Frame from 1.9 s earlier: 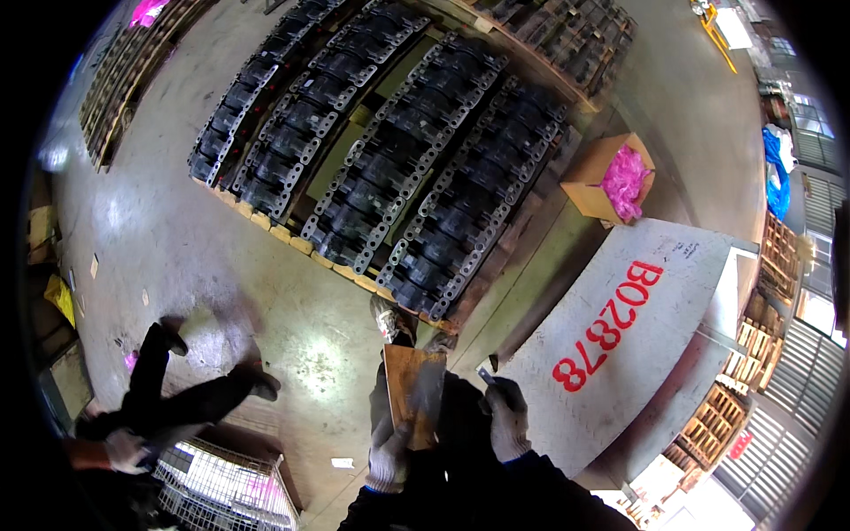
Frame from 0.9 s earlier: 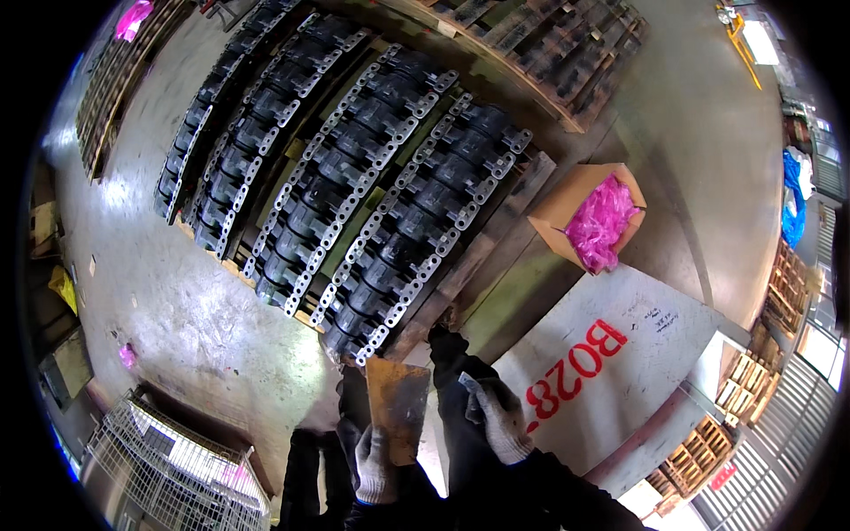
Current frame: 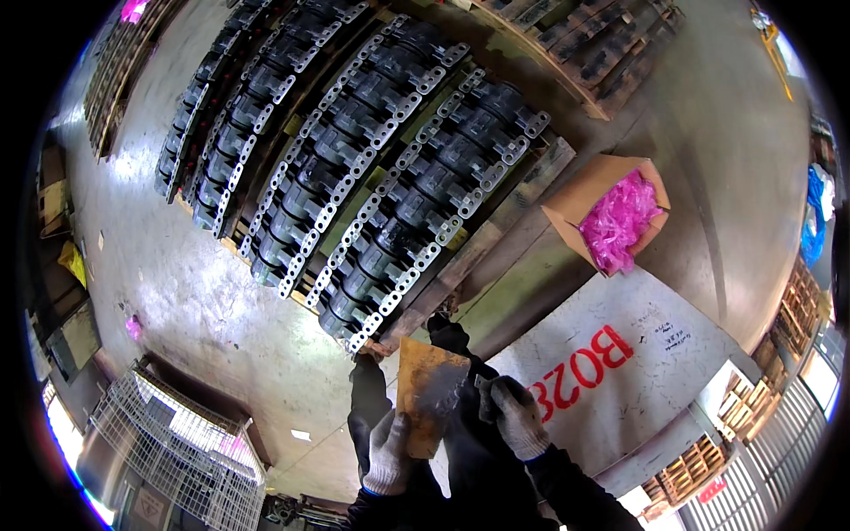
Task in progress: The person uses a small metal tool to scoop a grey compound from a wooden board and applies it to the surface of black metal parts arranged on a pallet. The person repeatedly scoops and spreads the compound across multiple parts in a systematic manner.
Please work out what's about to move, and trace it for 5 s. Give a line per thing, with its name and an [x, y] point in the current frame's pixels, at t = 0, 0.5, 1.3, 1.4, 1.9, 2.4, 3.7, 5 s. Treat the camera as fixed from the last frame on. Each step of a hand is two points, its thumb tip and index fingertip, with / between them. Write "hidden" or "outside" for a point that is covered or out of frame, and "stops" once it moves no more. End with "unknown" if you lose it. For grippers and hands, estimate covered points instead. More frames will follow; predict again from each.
wooden board with grey compound: [429, 393] [420, 400] [385, 418] [368, 426] [242, 468] [193, 488] [49, 345] hidden
small metal scraper: [482, 384] [478, 378] [448, 398] [430, 408] [277, 473] [192, 477] hidden hidden
left hand: [400, 416]/[420, 406] [392, 421]/[408, 412] [358, 439]/[379, 432] [341, 443]/[362, 437] [231, 482]/[244, 473] [205, 508]/[197, 498] unknown
right hand: [495, 385]/[483, 389] [489, 382]/[476, 382] [459, 404]/[449, 398] [439, 415]/[430, 408] [283, 477]/[284, 479] [198, 484]/[203, 485] unknown

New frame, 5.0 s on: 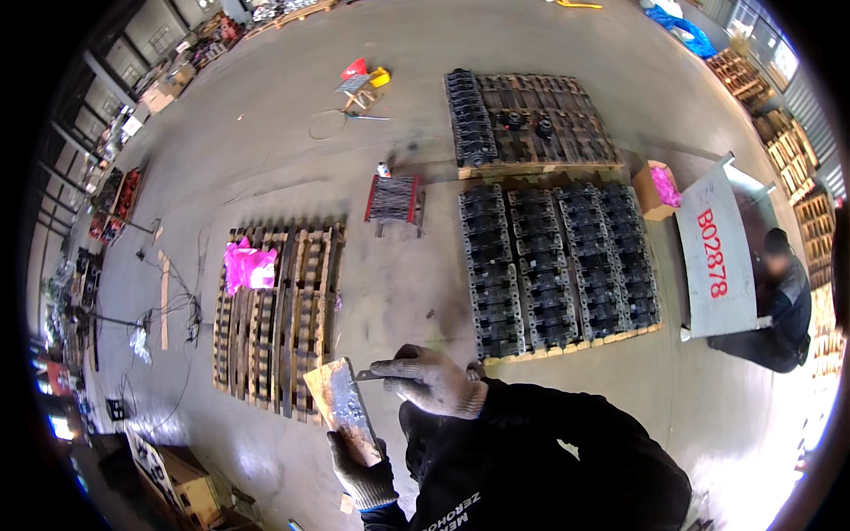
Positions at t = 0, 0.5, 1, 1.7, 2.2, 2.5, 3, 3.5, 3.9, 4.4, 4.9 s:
wooden board with grey compound: [343, 408] [311, 308] [335, 263] [341, 177] [376, 128] [381, 120] [386, 102] [388, 105] [392, 113] [401, 127] [399, 132]
small metal scraper: [369, 376] [361, 290] [345, 258] [360, 170] [394, 128] [394, 123] [424, 115] [417, 114] [428, 110] [442, 132] [434, 146]
left hand: [368, 442]/[333, 428] [285, 325]/[306, 317] [336, 306]/[320, 271] [322, 184]/[334, 185] [349, 127]/[368, 136] [358, 117]/[378, 125] [362, 101]/[381, 110] [361, 103]/[375, 113] [367, 109]/[381, 117] [378, 127]/[383, 138] [379, 129]/[383, 139]
right hand: [392, 388]/[376, 371] [374, 306]/[365, 286] [356, 282]/[354, 261] [365, 190]/[365, 170] [388, 144]/[395, 129] [391, 140]/[396, 124] [416, 123]/[439, 115] [414, 120]/[416, 125] [427, 122]/[430, 116] [436, 134]/[437, 145] [429, 146]/[424, 163]

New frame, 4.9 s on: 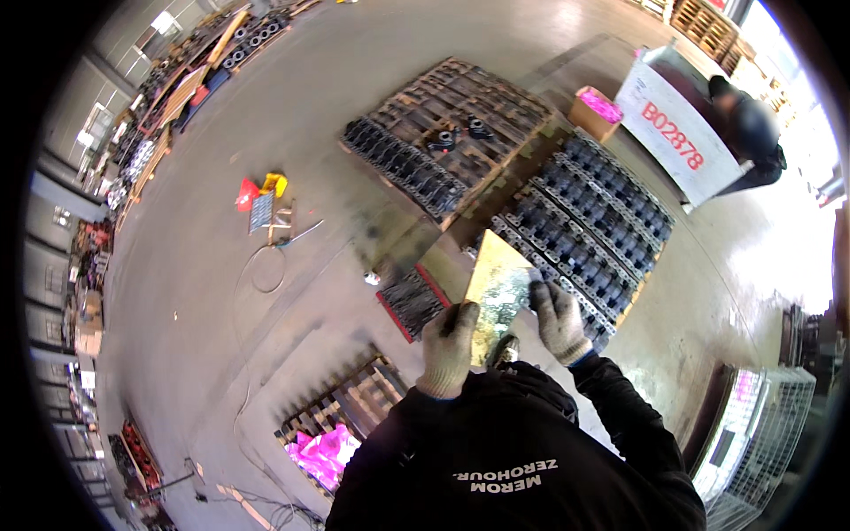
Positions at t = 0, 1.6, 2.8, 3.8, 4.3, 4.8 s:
wooden board with grey compound: [497, 292] [501, 286] [517, 240] [515, 278] [516, 272] [523, 280]
small metal scraper: [535, 277] [525, 287] [524, 262] [531, 292] [537, 299] hidden
left hand: [473, 306]/[478, 309] [491, 280]/[492, 287] [510, 228]/[504, 235] [505, 269]/[511, 276] [508, 270]/[515, 273] [511, 281]/[513, 280]
right hand: [539, 286]/[534, 300] [532, 297]/[527, 301] [524, 265]/[520, 266] [530, 293]/[524, 294] [536, 299]/[535, 296] [546, 333]/[553, 334]

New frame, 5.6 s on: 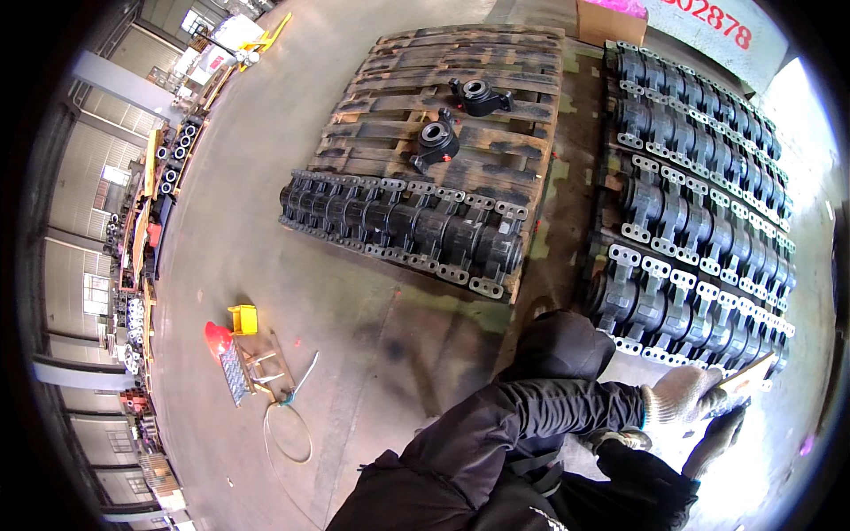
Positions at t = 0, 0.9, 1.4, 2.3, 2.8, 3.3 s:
wooden board with grey compound: [741, 381] [741, 389] [733, 401] [730, 375] [732, 338] [738, 352]
small metal scraper: hidden hidden [733, 423] [749, 406] [720, 395] [705, 397]
left hand: [722, 394]/[715, 391] [727, 399]/[728, 388] [724, 402]/[729, 388] [717, 362]/[713, 366] [705, 352]/[715, 353] [702, 407]/[724, 367]
right hand: [741, 414]/[740, 401] [740, 423]/[739, 406] [733, 427]/[733, 412] [745, 413]/[732, 406] [716, 410]/[720, 404] [706, 408]/[691, 408]

